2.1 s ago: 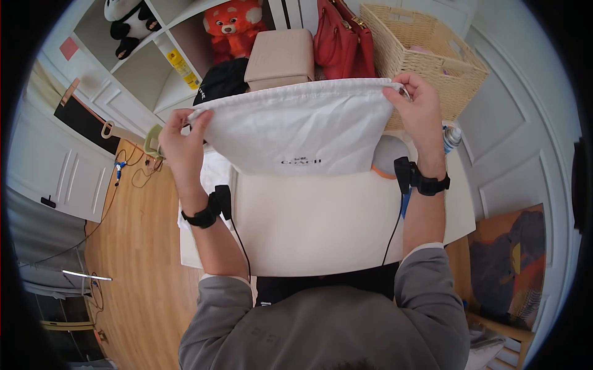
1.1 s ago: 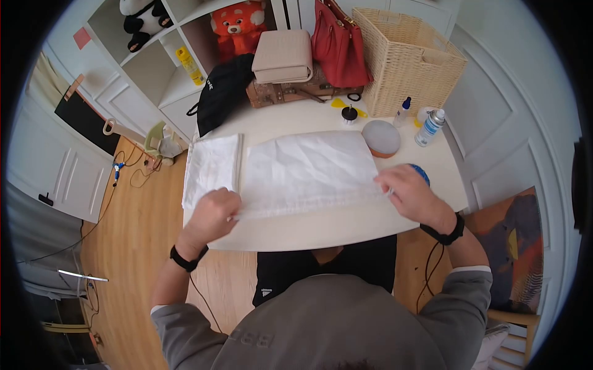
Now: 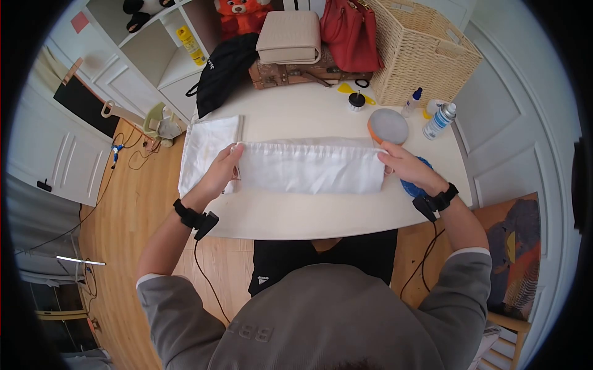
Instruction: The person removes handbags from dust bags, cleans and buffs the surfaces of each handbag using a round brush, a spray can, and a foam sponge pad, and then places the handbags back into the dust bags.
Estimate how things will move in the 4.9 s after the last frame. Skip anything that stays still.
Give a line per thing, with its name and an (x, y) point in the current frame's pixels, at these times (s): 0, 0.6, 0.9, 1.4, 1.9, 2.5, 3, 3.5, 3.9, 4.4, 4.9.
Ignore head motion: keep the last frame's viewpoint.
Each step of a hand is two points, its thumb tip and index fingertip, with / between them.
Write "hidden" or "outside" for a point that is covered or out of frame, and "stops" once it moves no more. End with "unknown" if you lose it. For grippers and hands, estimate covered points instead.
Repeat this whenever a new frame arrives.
white Coach dust bag: (312, 166) (314, 159) (315, 156) (315, 155) (316, 167) (316, 172) (342, 169) (360, 160) (364, 161) (323, 175) (304, 165)
left hand: (241, 144)/(250, 152) (257, 165)/(250, 129) (249, 170)/(259, 138) (256, 174)/(252, 133) (280, 191)/(266, 157) (262, 216)/(261, 211) (294, 204)/(297, 190) (349, 130)/(345, 127) (355, 184)/(362, 150) (317, 207)/(319, 175) (287, 185)/(289, 183)
right hand: (377, 155)/(375, 160) (360, 153)/(364, 149) (369, 138)/(372, 132) (374, 151)/(377, 131) (356, 183)/(356, 152) (309, 217)/(304, 191) (327, 188)/(327, 186) (386, 153)/(388, 156) (367, 193)/(369, 164) (341, 206)/(335, 161) (313, 142)/(305, 117)

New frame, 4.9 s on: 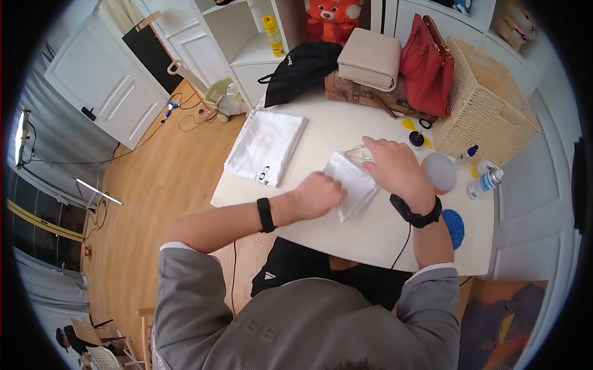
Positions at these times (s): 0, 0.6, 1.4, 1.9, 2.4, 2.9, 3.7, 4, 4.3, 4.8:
white Coach dust bag: (351, 185) (292, 95) (251, 142) stops
black Celine dust bag: (299, 70) (299, 70) (311, 64) (305, 61) (278, 49) (340, 142) (365, 196) (367, 198) (367, 201) (365, 204)
left hand: (329, 198)/(331, 197) (242, 77)/(251, 74) (310, 89)/(301, 56) (310, 65)/(302, 57) (264, 21)/(258, 20) (311, 116)/(318, 100) (362, 190)/(371, 160) (364, 180)/(368, 156) (355, 188)/(362, 161) (357, 193)/(368, 169)
right hand: (366, 167)/(366, 141) (384, 155)/(392, 145) (387, 152)/(394, 141) (387, 149)/(395, 140) (389, 144)/(394, 134) (386, 138)/(401, 88) (403, 186)/(391, 165) (394, 189)/(390, 165) (393, 189)/(389, 170) (390, 196)/(383, 176)

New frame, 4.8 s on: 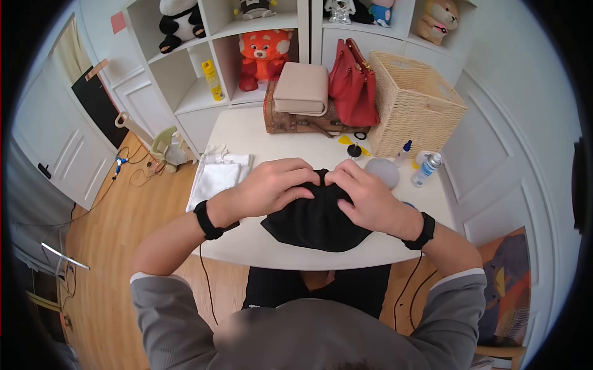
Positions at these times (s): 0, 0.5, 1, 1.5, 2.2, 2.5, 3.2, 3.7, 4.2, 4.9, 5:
black Celine dust bag: (320, 215) (317, 211) (322, 209) (323, 209) (320, 233) (319, 232) (315, 227) (316, 246) stops
red top-handle handbag with V logo: hidden hidden (325, 179) (322, 204) (322, 204) (322, 204) (322, 204) (322, 204) (322, 204) (317, 209) (316, 211)
left hand: (310, 204)/(314, 182) (307, 202)/(317, 181) (295, 197)/(296, 180) (249, 185)/(228, 181) (281, 221)/(288, 183) (285, 216)/(291, 189) (263, 204)/(271, 186) (280, 236)/(286, 205) (279, 242)/(286, 204) stops
right hand: (339, 201)/(328, 185) (351, 192)/(341, 182) (362, 193)/(357, 184) (398, 195)/(406, 184) (365, 227)/(359, 191) (356, 225)/(355, 195) (361, 220)/(362, 182) (351, 236)/(349, 211) (349, 240)/(347, 211) (334, 222)/(325, 196) (333, 225)/(322, 199)

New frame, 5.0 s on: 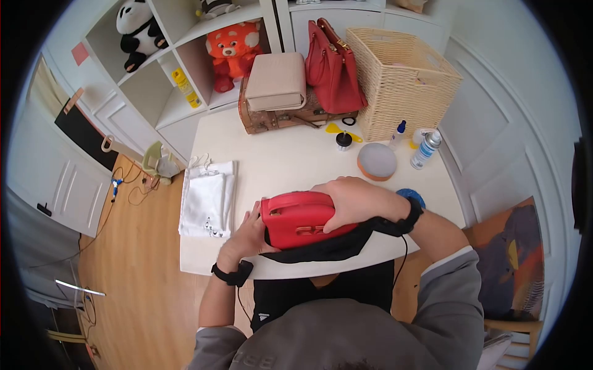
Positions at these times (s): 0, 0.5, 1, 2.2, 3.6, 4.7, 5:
black Celine dust bag: (315, 249) (319, 246) (325, 236) (326, 225) (329, 218) stops
red top-handle handbag with V logo: (306, 220) (321, 220) (325, 184) (306, 140) stops
small round black-topped brush: (344, 141) (344, 141) hidden hidden hidden (378, 153) (381, 154)
left hand: (279, 254)/(277, 208) (278, 253)/(277, 207) (290, 254)/(285, 207) (288, 252)/(285, 207) (293, 250)/(286, 205) (290, 250)/(285, 205) (289, 250)/(285, 205)
right hand: (327, 233)/(312, 204) (350, 229)/(334, 200) (368, 200)/(366, 162) (317, 139)/(313, 119) (343, 125)/(343, 125) (382, 162)/(378, 152) (383, 164)/(379, 146)

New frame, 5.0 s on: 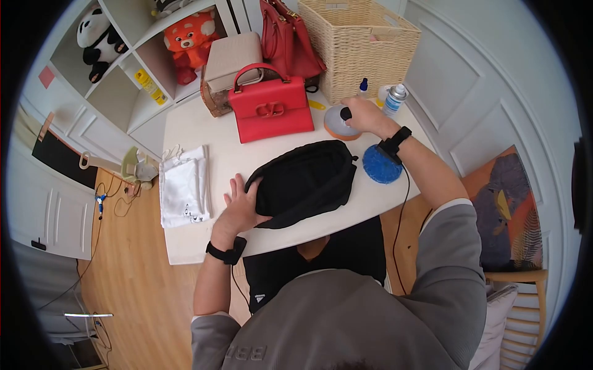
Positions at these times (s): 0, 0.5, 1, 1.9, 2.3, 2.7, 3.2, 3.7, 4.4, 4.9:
black Celine dust bag: (302, 183) (302, 183) (302, 183) (302, 183) (302, 183) (296, 183) (250, 138) (246, 142) (265, 166) (287, 203)
small round black-topped brush: (347, 114) (316, 105) (318, 106) (319, 109) stops
left hand: (269, 222)/(258, 178) (273, 221)/(258, 177) (275, 222)/(258, 178) (276, 219)/(258, 177) (257, 209)/(245, 177) (242, 216)/(245, 200) (143, 132)/(135, 130) (142, 129)/(134, 130) (168, 213)/(154, 214) (246, 264)/(234, 250)
right hand: (349, 123)/(343, 106) (317, 112)/(313, 99) (316, 117)/(307, 85) (323, 117)/(317, 103) (330, 121)/(320, 113) (357, 163)/(348, 154) (367, 100)/(381, 86) (356, 88)/(358, 89) (394, 148)/(390, 137) (355, 233)/(353, 218)

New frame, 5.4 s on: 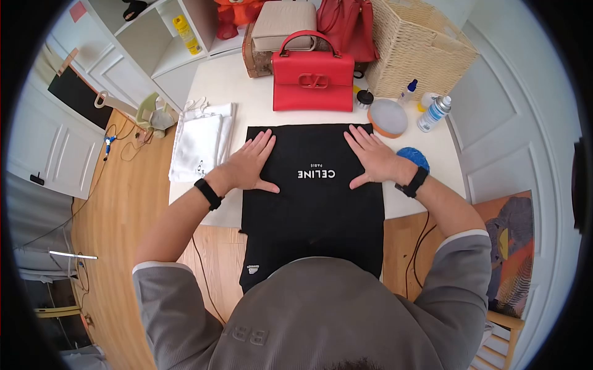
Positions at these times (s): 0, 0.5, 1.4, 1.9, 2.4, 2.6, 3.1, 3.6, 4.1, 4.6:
black Celine dust bag: (313, 185) (305, 169) (309, 187) (303, 129) (307, 175) (308, 177) (311, 171) (308, 165) (334, 154) (341, 163)
left hand: (277, 193)/(271, 137) (270, 208)/(272, 150) (250, 193)/(243, 181) (223, 132)/(220, 116) (240, 196)/(248, 187) (241, 201)/(256, 180) (236, 182)/(258, 160) (230, 181)/(257, 154) (313, 162)/(341, 135) (350, 190)/(367, 178)
right hand: (352, 188)/(347, 134) (354, 202)/(344, 151) (370, 184)/(372, 178) (399, 131)/(393, 123) (373, 193)/(368, 187) (373, 199)/(367, 185) (373, 204)/(357, 153) (321, 200)/(316, 147) (326, 185)/(326, 149) (388, 173)/(389, 163)

